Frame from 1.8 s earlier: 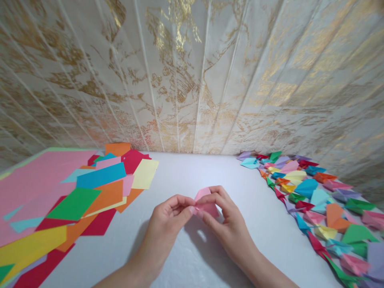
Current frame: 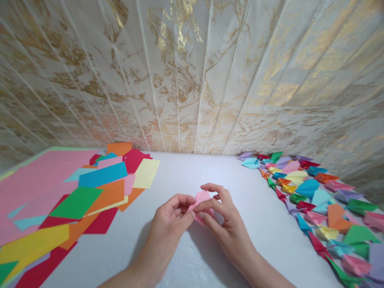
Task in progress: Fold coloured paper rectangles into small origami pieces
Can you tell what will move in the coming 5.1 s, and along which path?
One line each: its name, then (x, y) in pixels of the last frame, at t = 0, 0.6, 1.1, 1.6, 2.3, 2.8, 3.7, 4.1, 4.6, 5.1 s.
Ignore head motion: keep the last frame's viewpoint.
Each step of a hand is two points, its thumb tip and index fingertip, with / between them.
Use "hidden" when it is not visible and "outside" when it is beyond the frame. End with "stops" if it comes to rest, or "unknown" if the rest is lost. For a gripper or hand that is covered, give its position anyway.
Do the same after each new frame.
pink origami piece: (202, 205) (205, 203) (203, 202) (206, 198) (201, 207) (197, 199) (200, 209) (202, 211) (204, 213) (207, 212)
left hand: (200, 207)/(197, 204) (201, 209)/(202, 205) (199, 204)/(193, 200) (198, 207)/(200, 210) (198, 208)/(198, 213) (191, 198)/(188, 210) (199, 208)/(193, 220) (203, 211)/(201, 220) (200, 210)/(197, 223) (199, 214)/(199, 224)
right hand: (202, 210)/(193, 214) (199, 211)/(196, 209) (197, 211)/(195, 209) (203, 206)/(199, 209) (202, 206)/(202, 213) (220, 188)/(218, 192) (201, 210)/(203, 216) (202, 207)/(209, 214) (204, 207)/(210, 215) (197, 212)/(203, 219)

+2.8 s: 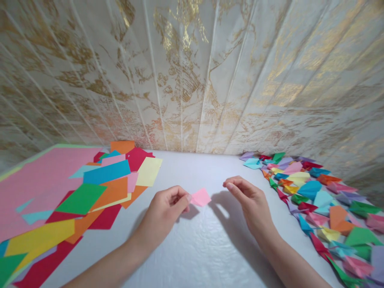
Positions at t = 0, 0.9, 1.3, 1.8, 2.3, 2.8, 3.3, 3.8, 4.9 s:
pink origami piece: (200, 198) (202, 207) (204, 209) (206, 211) (209, 211) (198, 199) (205, 209) (204, 206) (203, 205)
left hand: (194, 196)/(191, 208) (201, 206)/(196, 217) (205, 209)/(203, 218) (203, 209)/(200, 220) (201, 212)/(201, 221) (189, 194)/(183, 206) (198, 204)/(194, 217) (200, 206)/(199, 209) (198, 205)/(201, 209)
right hand: (222, 187)/(220, 191) (203, 208)/(205, 214) (205, 205)/(211, 212) (207, 205)/(213, 213) (200, 210)/(205, 217) (218, 191)/(216, 193) (197, 213)/(196, 210) (200, 209)/(197, 202) (203, 207)/(200, 207)

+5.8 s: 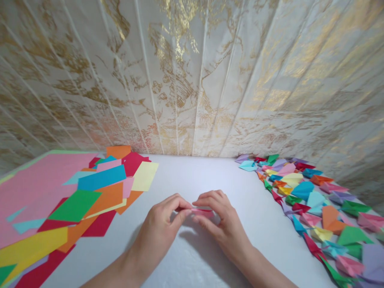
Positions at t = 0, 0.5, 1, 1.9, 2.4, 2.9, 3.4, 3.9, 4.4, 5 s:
pink origami piece: (202, 212) (193, 198) (202, 204) (204, 198) (226, 187) (242, 179) (254, 173) stops
pale yellow paper rectangle: (145, 176) (145, 176) (145, 176) (145, 176) (145, 176) (145, 176) (146, 177) (181, 205) (179, 209) (183, 210)
left hand: (190, 209)/(191, 216) (184, 199)/(182, 206) (193, 204)/(191, 204) (194, 194)/(190, 201) unknown
right hand: (196, 212)/(196, 208) (215, 193)/(215, 201) (205, 202)/(205, 200) (204, 205)/(204, 201) (205, 217)/(195, 210) (205, 218)/(193, 210) (206, 211)/(196, 211) (217, 191)/(215, 179) (206, 224)/(191, 201) (206, 205)/(212, 229)

